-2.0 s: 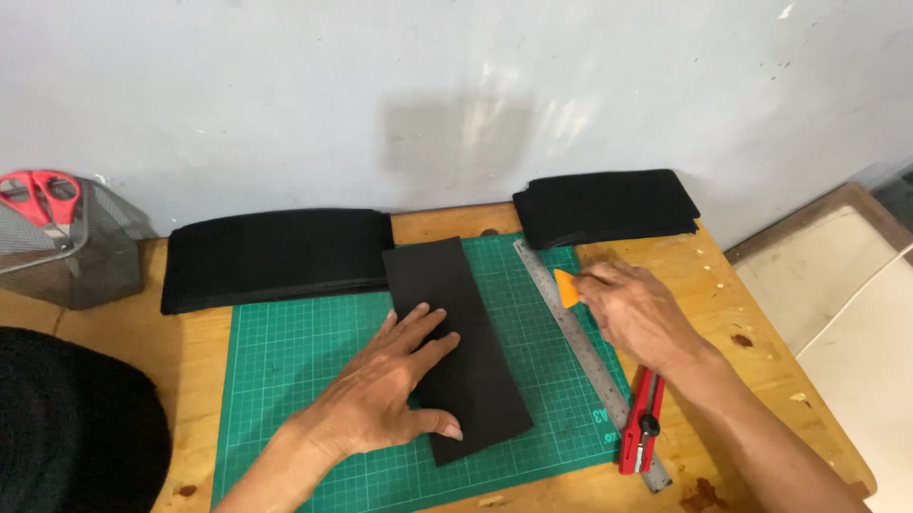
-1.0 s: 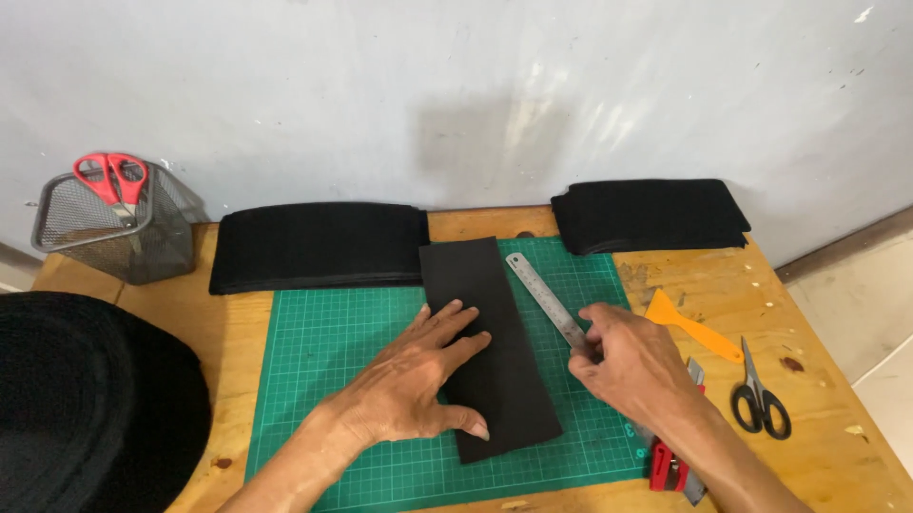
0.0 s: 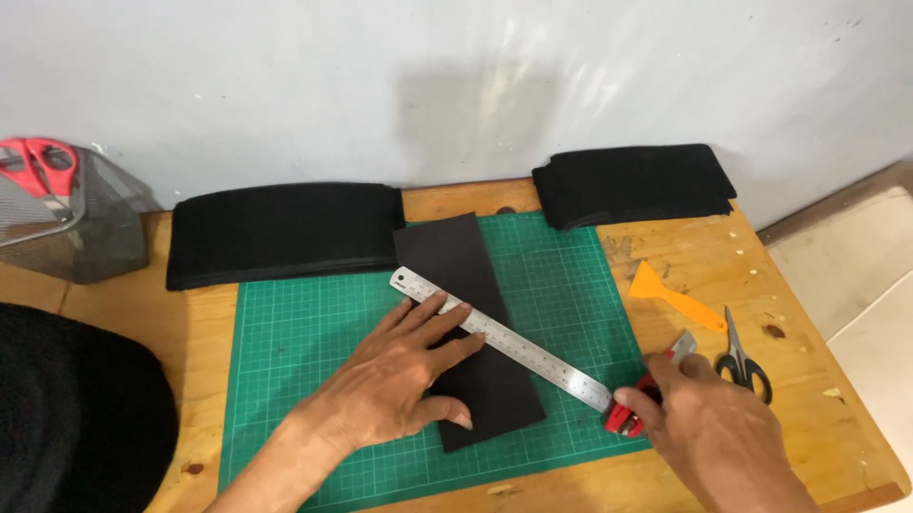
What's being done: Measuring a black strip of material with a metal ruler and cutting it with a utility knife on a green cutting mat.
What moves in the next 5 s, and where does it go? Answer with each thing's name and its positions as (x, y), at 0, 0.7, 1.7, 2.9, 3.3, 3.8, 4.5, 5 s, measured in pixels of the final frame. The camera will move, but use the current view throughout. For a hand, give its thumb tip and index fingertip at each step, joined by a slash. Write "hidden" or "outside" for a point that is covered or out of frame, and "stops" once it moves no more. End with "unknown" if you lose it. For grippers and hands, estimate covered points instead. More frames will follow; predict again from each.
black strip of material: (466, 325) (464, 321) (467, 322) (495, 296) stops
metal ruler: (504, 339) (499, 362) (450, 357) (373, 407) (367, 411) (377, 414) (386, 420) (387, 422)
red utility knife: (645, 392) (685, 351) stops
left hand: (474, 420)/(482, 336) (472, 419)/(456, 365) (474, 419)/(487, 331) (446, 408)/(456, 393) (437, 408)/(440, 401) (447, 417)/(443, 409) (449, 415)/(453, 405) (435, 425)/(448, 404)
right hand: (622, 393)/(657, 377) (696, 387)/(683, 366) (591, 358)/(585, 369) (526, 304)/(537, 277) (526, 307)/(545, 282) (531, 317)/(539, 287) (530, 317)/(528, 304) (531, 317)/(528, 304)

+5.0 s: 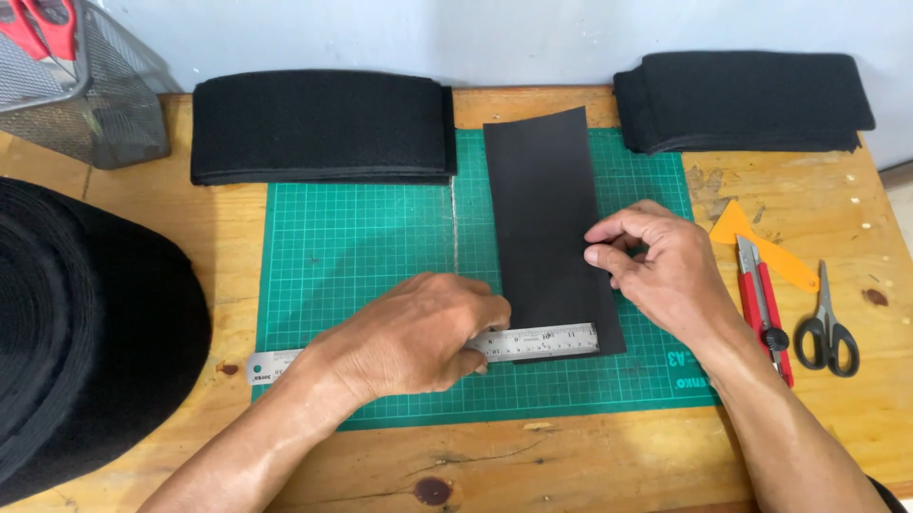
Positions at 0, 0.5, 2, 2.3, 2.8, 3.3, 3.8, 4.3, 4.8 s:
metal ruler: (424, 353) (434, 354) (441, 355) stops
left hand: (477, 364)/(492, 343) (489, 364)/(511, 335) (491, 361)/(522, 337) (493, 362)/(524, 336) (494, 365)/(525, 337) (496, 366)/(526, 336) (497, 369)/(523, 338) (495, 369)/(521, 334) (498, 364)/(527, 350)

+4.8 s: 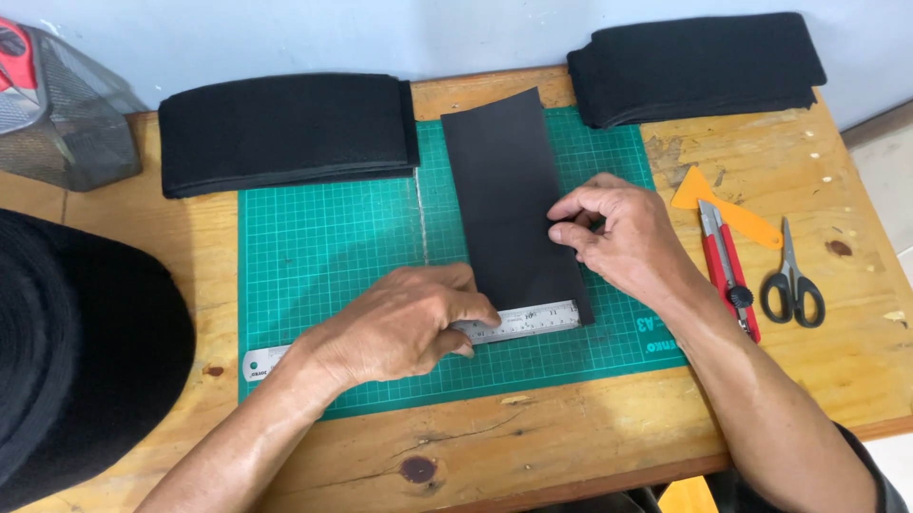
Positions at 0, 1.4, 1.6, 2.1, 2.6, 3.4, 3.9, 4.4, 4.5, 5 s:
right hand: (557, 233)/(552, 216) (559, 233)/(551, 218) (560, 232)/(553, 219) (563, 236)/(553, 221) (562, 235)/(554, 220) (560, 236)/(554, 221) (583, 236)/(580, 219) (561, 317)/(566, 323) (561, 317)/(565, 321) (567, 315)/(562, 314)

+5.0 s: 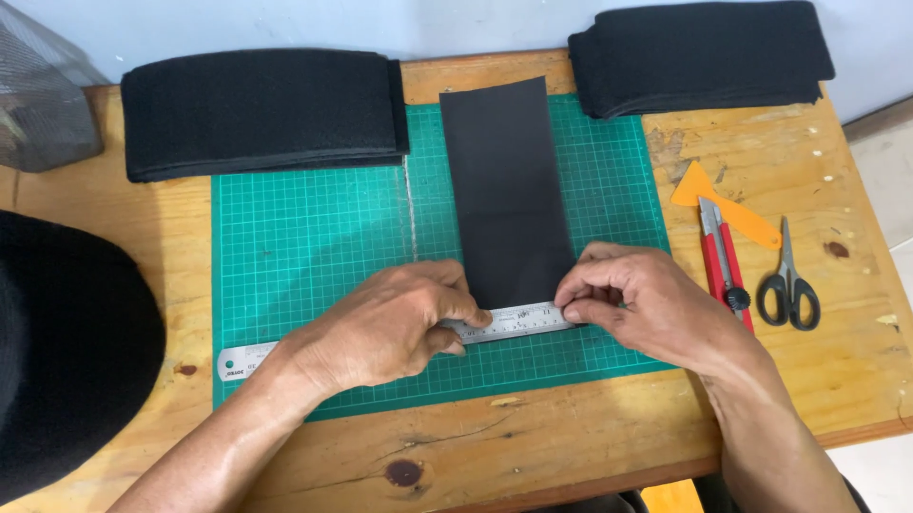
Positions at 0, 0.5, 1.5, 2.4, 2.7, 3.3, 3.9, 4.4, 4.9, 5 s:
red utility knife: (723, 268) (723, 268) (723, 268) (723, 268) (723, 268) (723, 268) (723, 268) (731, 272) (722, 309) (671, 388)
left hand: (459, 343)/(488, 321) (462, 348)/(488, 320) (460, 351)/(467, 335) (462, 351)/(475, 329) (462, 351)/(474, 331) (501, 322)/(528, 331) (496, 317)/(516, 335) (484, 324)/(519, 340) (470, 333)/(524, 353) (479, 329)/(531, 350)
right hand: (563, 314)/(557, 312) (564, 316)/(556, 315) (566, 313)/(561, 316) (565, 316)/(563, 316) (567, 315)/(569, 317) (570, 314)/(573, 306) (582, 312)/(589, 304) (711, 268)/(728, 256) (702, 316)/(715, 276) (643, 376)/(652, 308)

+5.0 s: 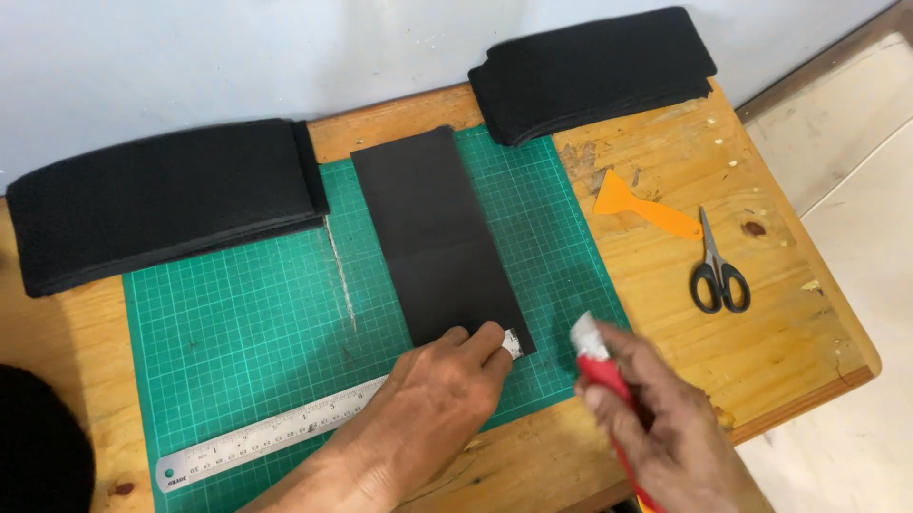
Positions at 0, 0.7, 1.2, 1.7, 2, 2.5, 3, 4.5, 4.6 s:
red utility knife: (616, 406) (591, 430) (578, 412) (567, 413) (556, 417) stops
left hand: (426, 380)/(479, 392) (436, 379)/(484, 382) (444, 374)/(494, 377) (447, 374)/(497, 369) (448, 377)/(492, 377) (449, 375)/(492, 378) (452, 372)/(492, 378) stops
right hand: (589, 399)/(589, 325) (586, 408)/(562, 359) (556, 417)/(548, 351) (550, 416)/(538, 348) (547, 421)/(536, 355) (546, 419)/(539, 355) (547, 420)/(535, 352) (546, 414)/(532, 348) (548, 414)/(531, 345)

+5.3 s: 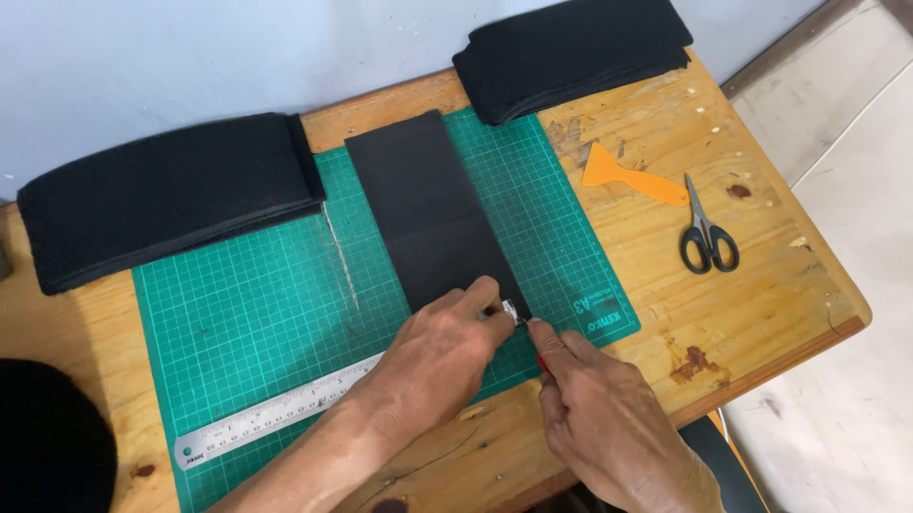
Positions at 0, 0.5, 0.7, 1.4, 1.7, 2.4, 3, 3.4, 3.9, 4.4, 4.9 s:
black strip of material: (437, 228) (437, 228) (437, 228) (437, 228) (435, 225) (440, 227) (469, 227) (517, 253) (515, 237) (512, 307) (503, 278)
metal ruler: (351, 380) (354, 381) (352, 380) (356, 380) (355, 381) (353, 382) (346, 380) (325, 356) (300, 354) (309, 354) (289, 356)
red utility knife: (555, 379) (561, 387) (593, 389) (661, 259) (661, 259) (661, 259) (661, 259) (661, 259) hidden hidden hidden
left hand: (458, 341)/(497, 338) (448, 354)/(490, 348) (463, 345)/(496, 342) (472, 323)/(500, 317) (473, 325)/(504, 324) (481, 335)/(482, 330) (467, 328)/(460, 313) (424, 291)/(407, 268) (402, 259)/(390, 273) (411, 277)/(411, 286) (386, 274)/(389, 281)
right hand: (548, 384)/(534, 316) (555, 388)/(540, 326) (582, 399)/(557, 334) (550, 314)/(545, 302) (544, 304)/(524, 302) (548, 315)/(525, 319) (570, 319)/(538, 325) (619, 301)/(597, 295) (597, 255)/(588, 232) (512, 209)/(485, 209) (515, 239)/(518, 182)

